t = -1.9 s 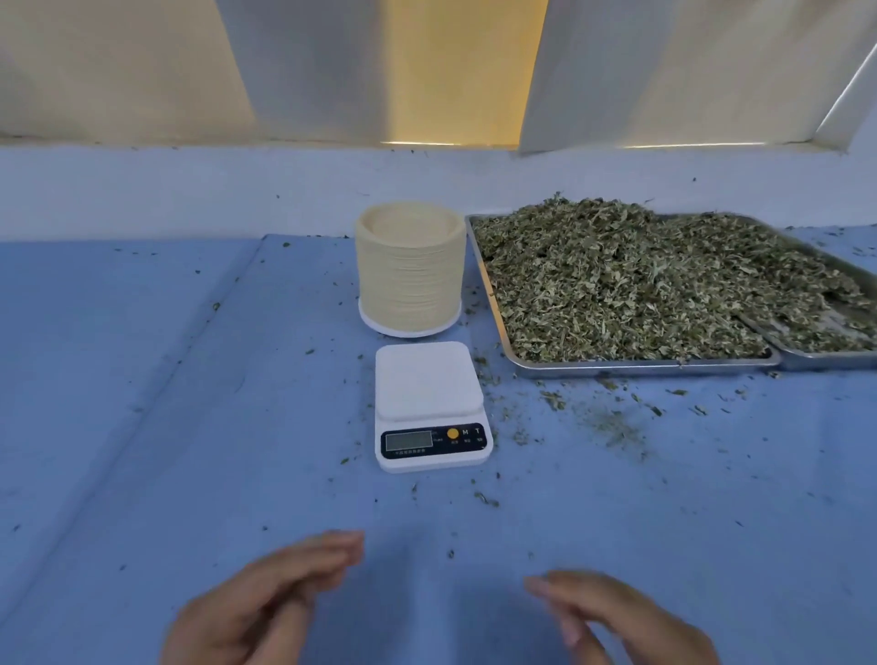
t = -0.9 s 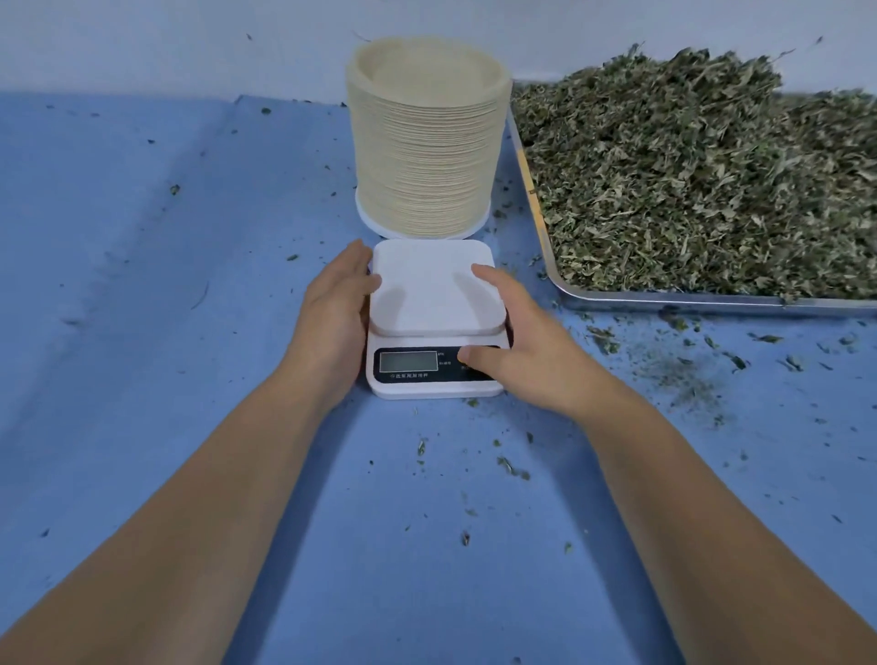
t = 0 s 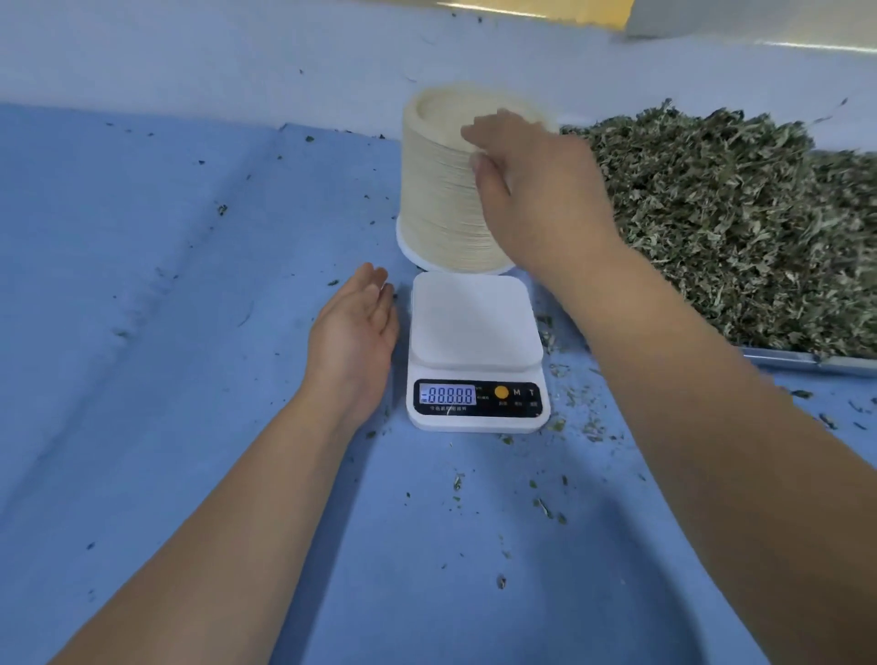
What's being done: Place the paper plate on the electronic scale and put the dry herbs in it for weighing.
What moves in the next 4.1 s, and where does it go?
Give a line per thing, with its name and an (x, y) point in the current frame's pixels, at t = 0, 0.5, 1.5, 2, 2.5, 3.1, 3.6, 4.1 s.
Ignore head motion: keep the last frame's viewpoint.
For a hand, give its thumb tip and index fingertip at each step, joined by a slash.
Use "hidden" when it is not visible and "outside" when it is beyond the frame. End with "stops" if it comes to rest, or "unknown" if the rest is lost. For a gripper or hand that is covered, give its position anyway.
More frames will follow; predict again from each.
beige paper plate: (463, 115) (448, 98) (453, 103) (414, 250) (479, 296) (474, 325) (467, 340) (467, 340)
left hand: (374, 295)/(370, 272) (369, 291)/(371, 271) (370, 284)/(394, 266) (346, 258)/(385, 228) (385, 255)/(409, 244) (387, 283)/(375, 268) (382, 306)/(407, 325) (378, 308)/(414, 320)
right hand: (485, 159)/(470, 134) (459, 107)/(468, 147) (478, 139)/(459, 127) (521, 296)/(490, 274) (538, 351)/(548, 263) (538, 370)/(539, 290) (560, 396)/(560, 321) (529, 410)/(549, 334)

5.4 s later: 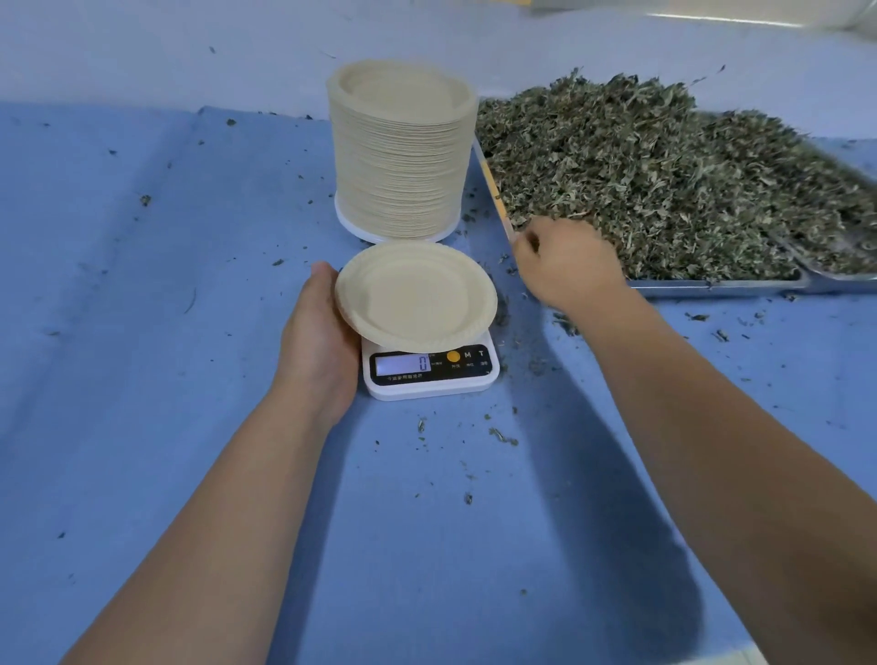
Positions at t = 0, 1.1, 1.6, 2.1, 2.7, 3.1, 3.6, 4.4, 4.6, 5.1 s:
handful of dry herbs: hidden (555, 214) (542, 135) (405, 291) stops
handful of dry herbs: hidden hidden hidden hidden hidden hidden hidden (547, 230) (549, 225) (432, 228)
left hand: (341, 265)/(340, 304) (326, 271)/(352, 273) (333, 272)/(359, 275) (332, 275)/(371, 273) (334, 273)/(376, 271) (334, 274)/(375, 270) (334, 272)/(373, 272) (331, 267)/(370, 268) stops
right hand: (521, 234)/(539, 254) (537, 202)/(556, 233) (513, 110)/(526, 160) (359, 255)/(380, 263) (502, 243)/(524, 250) (504, 245)/(532, 274) (508, 245)/(540, 277) (533, 214)/(554, 256) (537, 208)/(552, 254) (399, 190)/(425, 240)

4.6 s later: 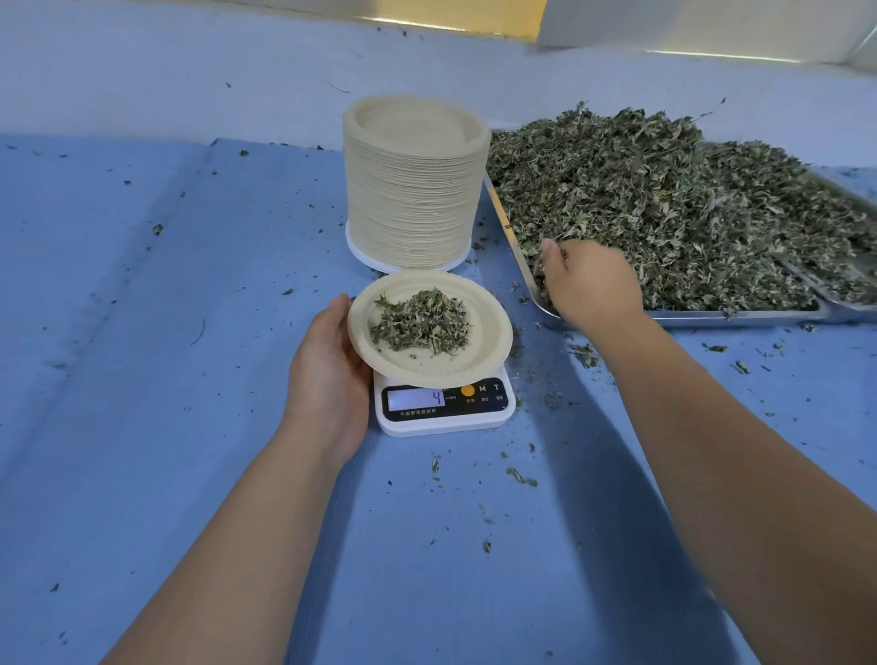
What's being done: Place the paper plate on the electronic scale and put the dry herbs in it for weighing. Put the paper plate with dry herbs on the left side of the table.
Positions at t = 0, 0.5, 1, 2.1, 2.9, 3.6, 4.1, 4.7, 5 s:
beige paper plate: (430, 329) (430, 329) (430, 329) (432, 329) (382, 315) outside outside outside outside
handful of dry herbs: (562, 255) (448, 261) (422, 316) hidden hidden hidden hidden hidden hidden
left hand: (342, 299)/(380, 300) (343, 300)/(379, 300) (351, 306)/(393, 297) (403, 323)/(341, 283) (319, 303)/(281, 280) outside outside outside outside
right hand: (550, 238)/(565, 284) (415, 224)/(440, 274) (427, 276)/(422, 288) (533, 285)/(527, 293) (431, 331)/(449, 330) (122, 399)/(115, 366) outside/(12, 324) outside outside

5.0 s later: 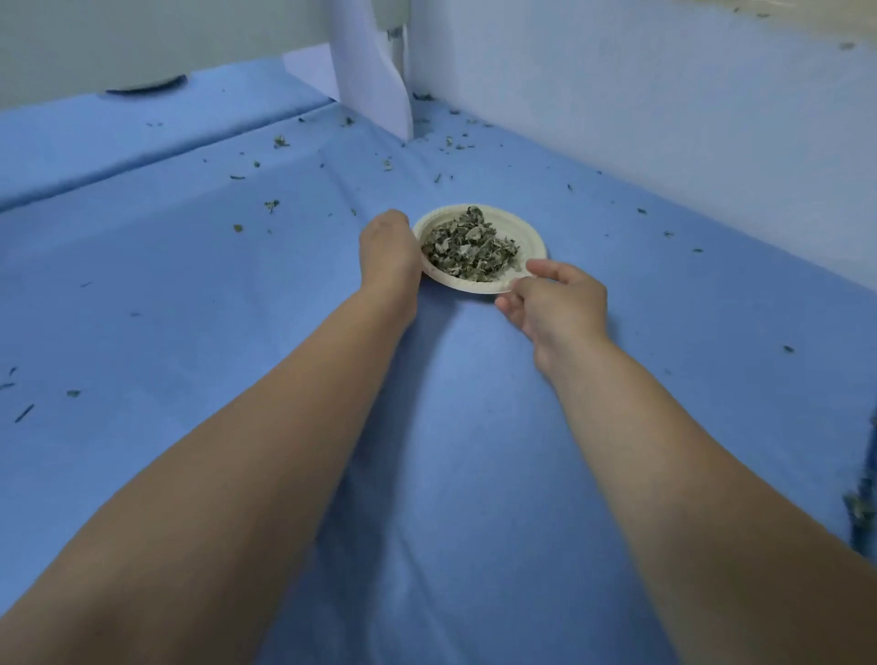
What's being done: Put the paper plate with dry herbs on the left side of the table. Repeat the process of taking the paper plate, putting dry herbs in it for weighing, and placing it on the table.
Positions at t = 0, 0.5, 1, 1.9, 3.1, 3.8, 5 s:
beige paper plate: (477, 248) (453, 145) (448, 126) (476, 143) stops
left hand: (401, 235)/(397, 232) (381, 212)/(392, 210) (384, 210)/(402, 209) (556, 304)/(596, 299) unknown
right hand: (514, 292)/(525, 268) (472, 170)/(485, 157) (457, 137)/(465, 134) (560, 277)/(538, 249) unknown

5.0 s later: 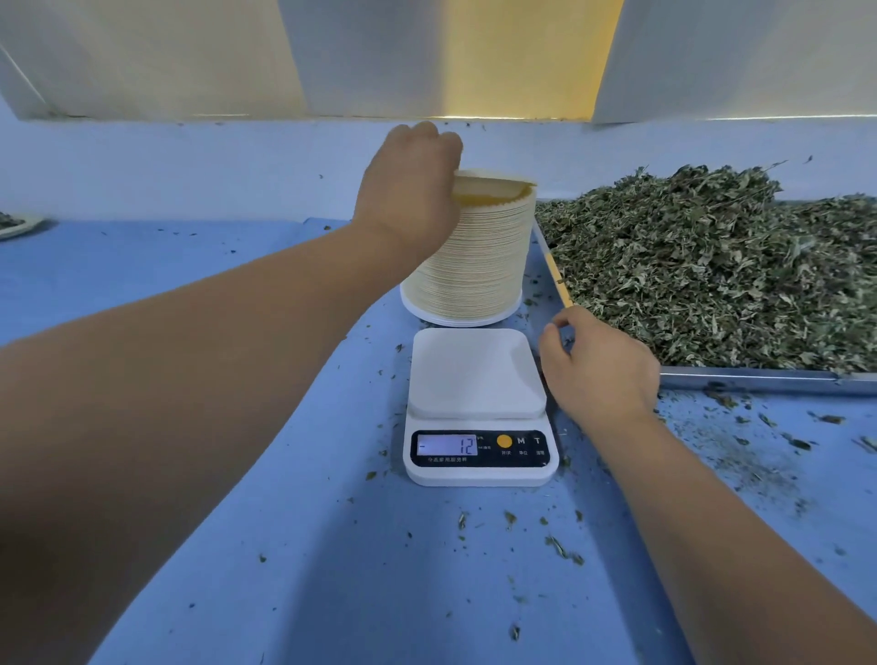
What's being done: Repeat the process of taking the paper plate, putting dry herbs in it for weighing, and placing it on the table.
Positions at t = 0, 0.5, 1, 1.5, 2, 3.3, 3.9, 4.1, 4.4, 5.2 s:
beige paper plate: (477, 182) (463, 266) (453, 339) (473, 358) stops
left hand: (418, 183)/(437, 174) (366, 273)/(391, 255) (372, 353)/(374, 322) (390, 368)/(388, 332) (380, 334)/(392, 318) stops
right hand: (557, 322)/(555, 323) (548, 320)/(562, 287) (533, 330)/(530, 305) (588, 349)/(553, 316) (606, 334)/(604, 343) (592, 307)/(614, 342) (556, 302)/(594, 298) (558, 315)/(590, 327) (584, 296)/(617, 333) (584, 307)/(613, 342)

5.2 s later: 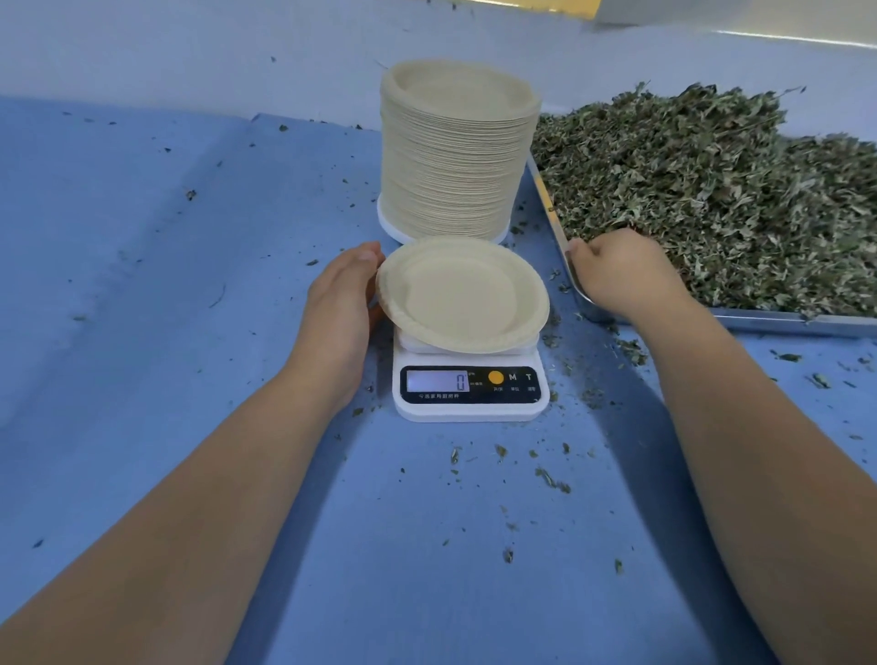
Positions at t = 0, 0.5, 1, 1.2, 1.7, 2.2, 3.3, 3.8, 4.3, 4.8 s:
handful of dry herbs: (595, 250) (591, 206) (442, 287) stops
handful of dry herbs: hidden hidden hidden hidden hidden hidden hidden (611, 213) (467, 245) (477, 296)
left hand: (366, 255)/(383, 245) (362, 255)/(380, 240) (354, 255)/(369, 243) (357, 254)/(371, 242) (366, 257)/(386, 248) (379, 273)/(375, 287) (373, 262)/(384, 248) (373, 260)/(387, 247) stops
right hand: (577, 239)/(604, 278) (574, 184)/(595, 233) (413, 217)/(430, 220) (480, 200)/(478, 206) (556, 231)/(577, 249) (562, 209)/(573, 196) (557, 254)/(594, 284) (594, 192)/(608, 238) (434, 224)/(458, 258) (503, 226)/(500, 260)

